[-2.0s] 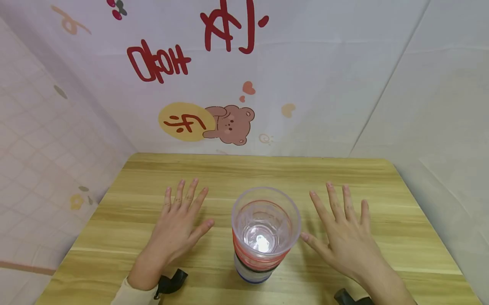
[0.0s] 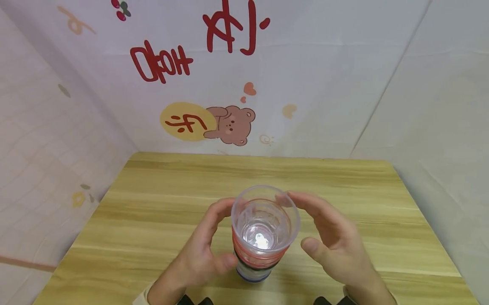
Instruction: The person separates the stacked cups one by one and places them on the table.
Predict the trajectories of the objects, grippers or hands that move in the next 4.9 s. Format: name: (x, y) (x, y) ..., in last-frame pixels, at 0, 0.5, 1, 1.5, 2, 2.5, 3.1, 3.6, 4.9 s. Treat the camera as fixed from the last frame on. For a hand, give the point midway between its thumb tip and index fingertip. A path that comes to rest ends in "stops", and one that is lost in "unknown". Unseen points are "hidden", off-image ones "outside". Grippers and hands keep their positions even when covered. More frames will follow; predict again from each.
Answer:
clear plastic cup: (265, 223) (265, 223) (265, 223) (264, 224) (265, 219) (277, 207) (306, 199) (331, 189) (340, 185)
left hand: (236, 226) (244, 226) (255, 230) (261, 234) (261, 234) (260, 232) (261, 234) stops
right hand: (296, 216) (285, 220) (276, 219) (268, 223) (270, 218) (282, 205) (313, 194) (338, 183) (345, 182)

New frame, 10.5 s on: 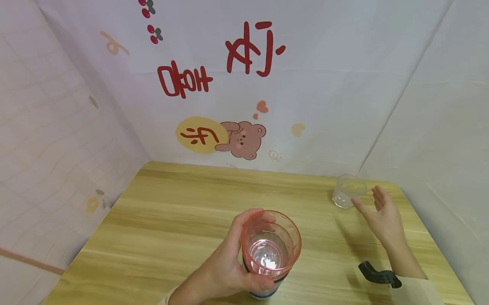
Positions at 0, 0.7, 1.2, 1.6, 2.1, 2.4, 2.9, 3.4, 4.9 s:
right hand: (368, 193) (359, 188) (346, 190) (340, 194) (336, 196) (335, 198) (329, 203) (321, 209) (299, 231)

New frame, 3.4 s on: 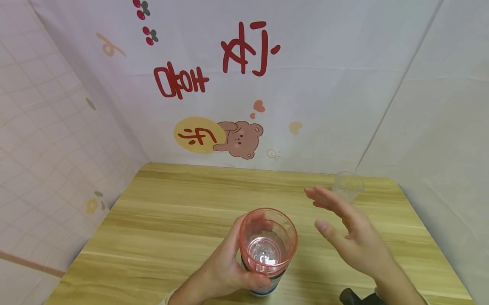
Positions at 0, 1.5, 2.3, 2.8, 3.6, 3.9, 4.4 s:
pink translucent plastic cup: (267, 242) (267, 242) (268, 242) (268, 241) (269, 238) (270, 235) (280, 228)
right hand: (317, 207) (294, 228) (282, 238) (276, 240) (277, 237) (279, 234) (290, 225)

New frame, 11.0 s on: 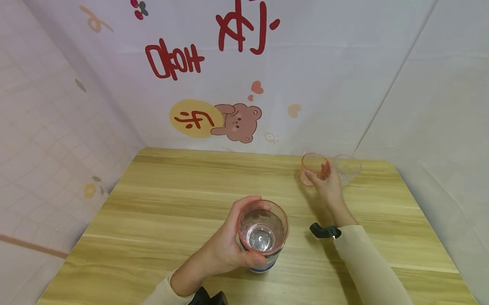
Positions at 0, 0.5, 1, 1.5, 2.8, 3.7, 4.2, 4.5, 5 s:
right hand: (317, 167) (320, 171) (325, 179) (321, 185) (297, 205) (287, 216) (282, 220) (277, 224) (272, 225)

